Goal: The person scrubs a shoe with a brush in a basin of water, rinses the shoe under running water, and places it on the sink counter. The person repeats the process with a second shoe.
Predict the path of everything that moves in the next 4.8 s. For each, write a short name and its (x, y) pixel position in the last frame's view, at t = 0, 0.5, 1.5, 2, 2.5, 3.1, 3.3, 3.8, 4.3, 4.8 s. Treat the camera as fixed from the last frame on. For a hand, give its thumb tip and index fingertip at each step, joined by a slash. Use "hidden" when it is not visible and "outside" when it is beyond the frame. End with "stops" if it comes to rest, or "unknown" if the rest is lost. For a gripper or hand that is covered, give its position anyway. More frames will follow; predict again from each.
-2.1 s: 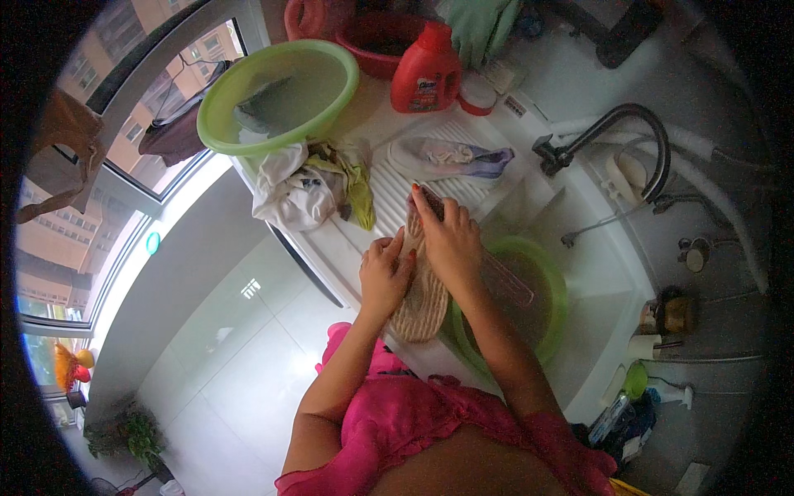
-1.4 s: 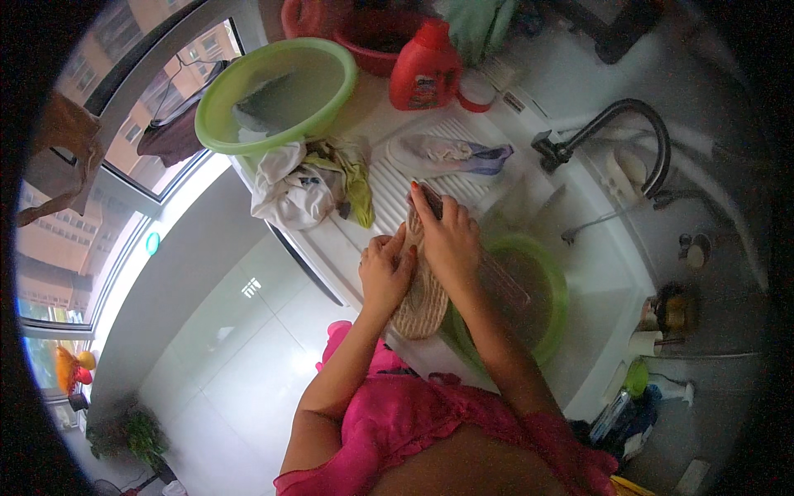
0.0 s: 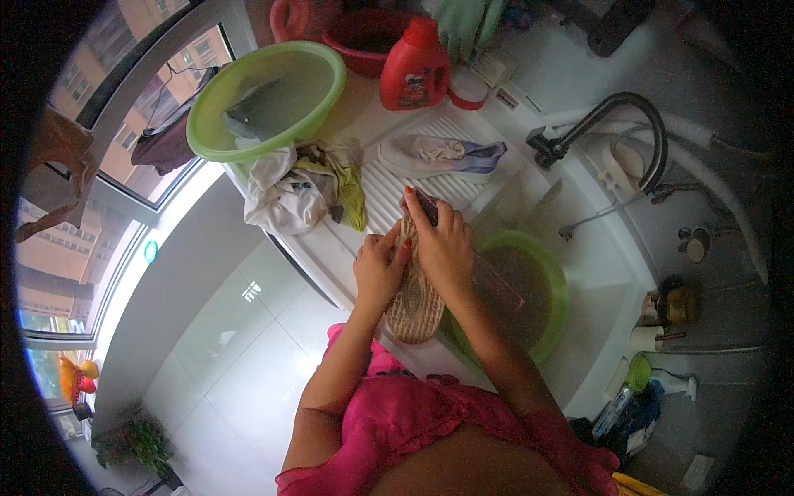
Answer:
white and lavender sneaker: (413, 283) (414, 279) (411, 279) (411, 275) (410, 277) (415, 267) (415, 267) (420, 244) (420, 256) (432, 258)
long-handled scrub brush: (478, 263) (478, 263) (475, 265) (477, 265) (476, 266) (481, 252) (482, 256) (489, 313) (494, 231) (498, 237)
left hand: (406, 247)/(398, 225) (404, 248)/(399, 226) (401, 235)/(400, 217) (402, 234)/(402, 219) (403, 228)/(400, 217) (443, 318)/(386, 256) (437, 323)/(393, 261) (438, 316)/(395, 261) (433, 323)/(395, 262) (439, 322)/(403, 260)
right hand: (426, 230)/(414, 193) (427, 228)/(416, 191) (427, 228)/(415, 193) (428, 227)/(417, 191) (428, 229)/(416, 194) (424, 225)/(414, 192) (421, 229)/(411, 197) (434, 289)/(420, 259) (429, 200)/(422, 176) (460, 211)/(460, 185)

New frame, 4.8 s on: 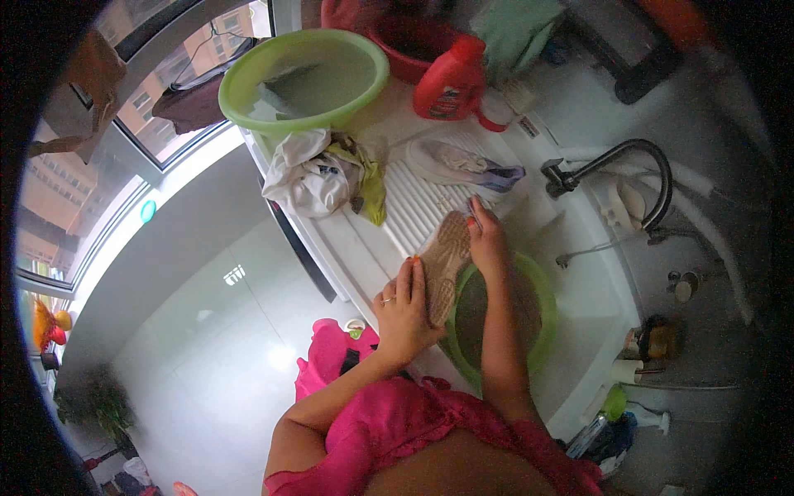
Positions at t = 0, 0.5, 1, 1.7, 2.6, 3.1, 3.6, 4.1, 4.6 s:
white and lavender sneaker: (442, 263) (443, 265) (449, 258) (420, 252) (504, 303) (498, 299) (496, 294) (488, 291) (474, 288)
long-handled scrub brush: (504, 253) (491, 289) (513, 248) (488, 276) (495, 338) (499, 341) hidden hidden hidden
left hand: (438, 325)/(415, 260) (436, 326)/(419, 262) (438, 323)/(420, 257) (377, 288)/(396, 272) (499, 309)/(491, 280) (478, 325)/(483, 281) (467, 322)/(468, 289) (458, 322)/(461, 299) (455, 318)/(460, 283)
right hand: (472, 223)/(476, 198) (460, 261)/(463, 230) (480, 211)/(484, 193) (503, 233)/(489, 224) (480, 345)/(497, 324) (497, 335)/(504, 324) (480, 316)/(494, 299) (471, 310)/(490, 295) (468, 310)/(486, 291)

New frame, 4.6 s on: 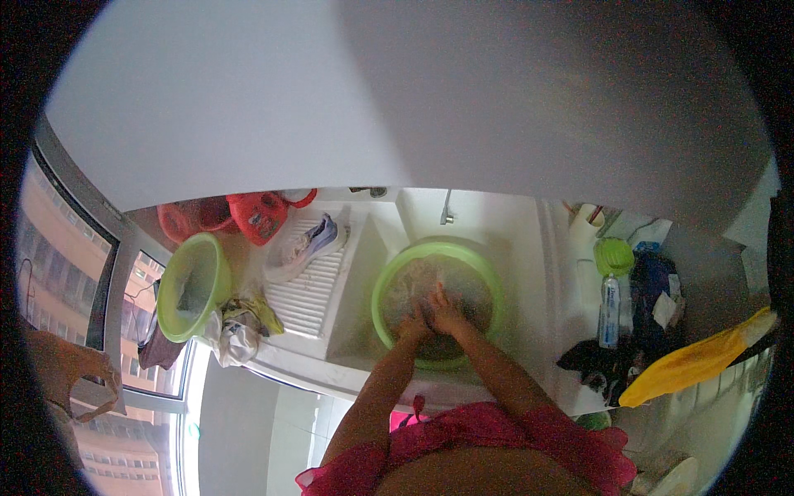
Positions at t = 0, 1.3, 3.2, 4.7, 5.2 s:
white and lavender sneaker: (424, 298) (458, 274) (445, 288) (447, 275) (427, 277)
left hand: (434, 329)/(415, 303) (450, 319)/(433, 277) (441, 324)/(417, 296) (418, 309)/(426, 267) (401, 289)/(363, 269)
right hand: (431, 317)/(431, 293) (459, 278)/(455, 274) (437, 305)/(440, 298) (475, 251)/(463, 253) (469, 291)/(468, 272)

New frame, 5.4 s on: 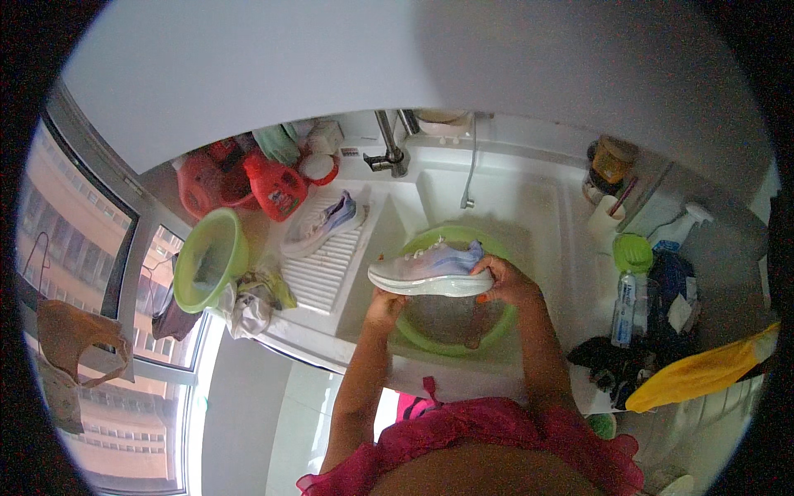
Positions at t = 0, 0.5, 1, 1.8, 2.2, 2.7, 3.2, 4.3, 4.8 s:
white and lavender sneaker: (432, 270) (417, 277) (393, 281) (330, 265) stops
long-handled scrub brush: (476, 326) (476, 326) (476, 326) hidden hidden (462, 322) (480, 294) (498, 294) (489, 295)
green plastic basin: (455, 299) (455, 299) (455, 299) (455, 299) (455, 299) (455, 299) (455, 299) (472, 278) (467, 281)
left hand: (398, 287)/(394, 264) (378, 287)/(374, 257) (364, 278)/(350, 250) (308, 277)/(287, 277) (360, 279)/(343, 268) (403, 303)/(387, 302) (406, 313)/(400, 311) (424, 300)/(417, 285) (421, 298)/(414, 286)
right hand: (479, 299)/(472, 273) (448, 292)/(462, 243) (425, 304)/(432, 277) (358, 264)/(346, 234) (423, 276)/(428, 244) (452, 331)/(456, 321) (469, 313)/(467, 291) (501, 326)/(508, 307) (495, 327)/(499, 309)

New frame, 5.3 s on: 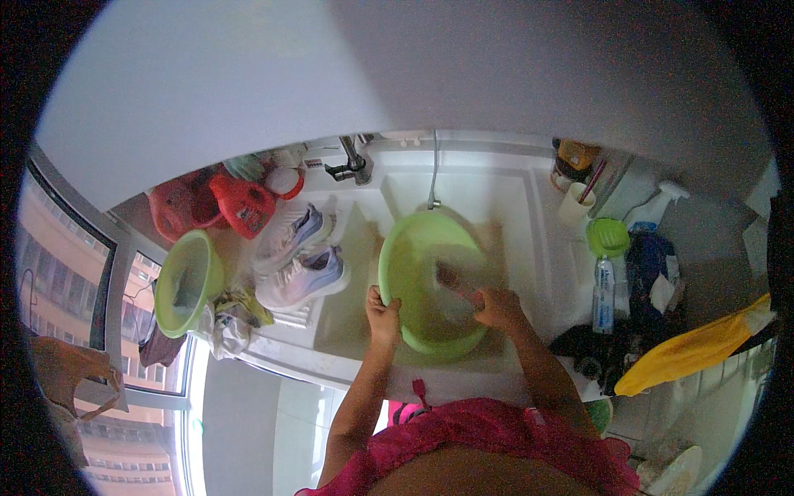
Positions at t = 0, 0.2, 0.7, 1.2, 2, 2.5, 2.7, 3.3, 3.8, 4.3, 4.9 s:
long-handled scrub brush: (460, 285) (465, 283) (457, 264) (467, 267) (468, 269) (456, 259) (458, 258) (460, 257) (452, 251) (438, 249) (438, 249)
green plastic basin: (433, 283) (434, 284) (404, 267) (424, 237) (426, 238) (417, 242) (419, 242) (417, 245) (435, 259) (443, 261) (441, 234)
left hand: (399, 302)/(389, 298) (401, 303)/(393, 299) (391, 301)/(382, 301) (399, 300)/(395, 302) (399, 302)/(396, 303) (393, 300)/(387, 303) (393, 302)/(388, 305) (394, 304)/(390, 306) (392, 300)/(381, 296) (396, 303)/(383, 288) (381, 237)/(375, 228)
right hand: (475, 318)/(477, 297) (486, 314)/(489, 298) (487, 299)/(491, 284) (489, 298)/(491, 284) (480, 298)/(484, 280) (473, 294)/(479, 278) (471, 293)/(477, 278) (471, 291)/(478, 275) (471, 295)/(476, 279) (479, 282)/(486, 255) (498, 277)/(489, 271)

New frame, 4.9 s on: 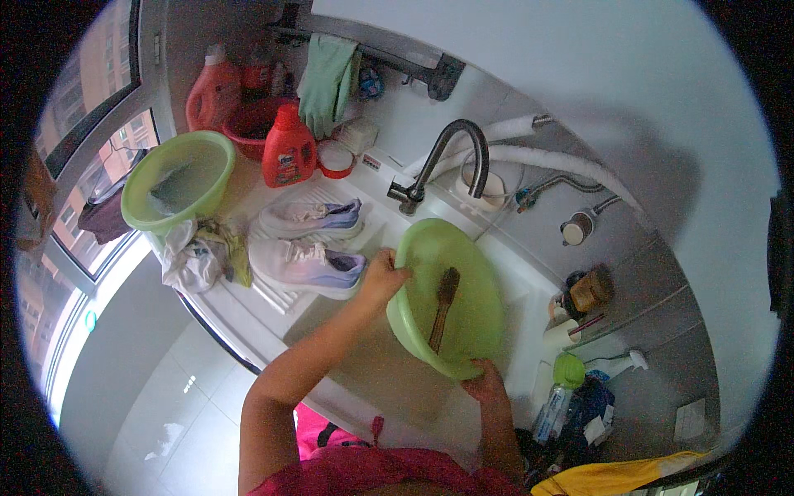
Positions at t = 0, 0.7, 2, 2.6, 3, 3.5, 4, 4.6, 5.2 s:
long-handled scrub brush: (443, 309) (443, 309) (443, 309) (443, 309) (443, 309) (443, 309) (442, 306) (451, 304) (404, 334)
green plastic basin: (445, 299) (443, 293) (433, 295) (424, 294) (434, 297) (446, 304) (423, 305) (422, 299) (420, 283)
left hand: (408, 274)/(407, 263) (392, 192)/(388, 175) (385, 190)/(386, 191) (424, 230)/(427, 239) (411, 281)/(406, 269) (401, 325)/(401, 321) (386, 334)/(387, 331) (390, 329)/(386, 320) (383, 311)/(374, 302)
right hand: (476, 360)/(467, 351) (471, 353)/(467, 348) (449, 365)/(449, 357) (450, 358)/(448, 353) (456, 359)/(453, 356) (480, 351)/(477, 349) (442, 339)/(471, 309) (442, 331)/(458, 307) (415, 363)/(414, 345)

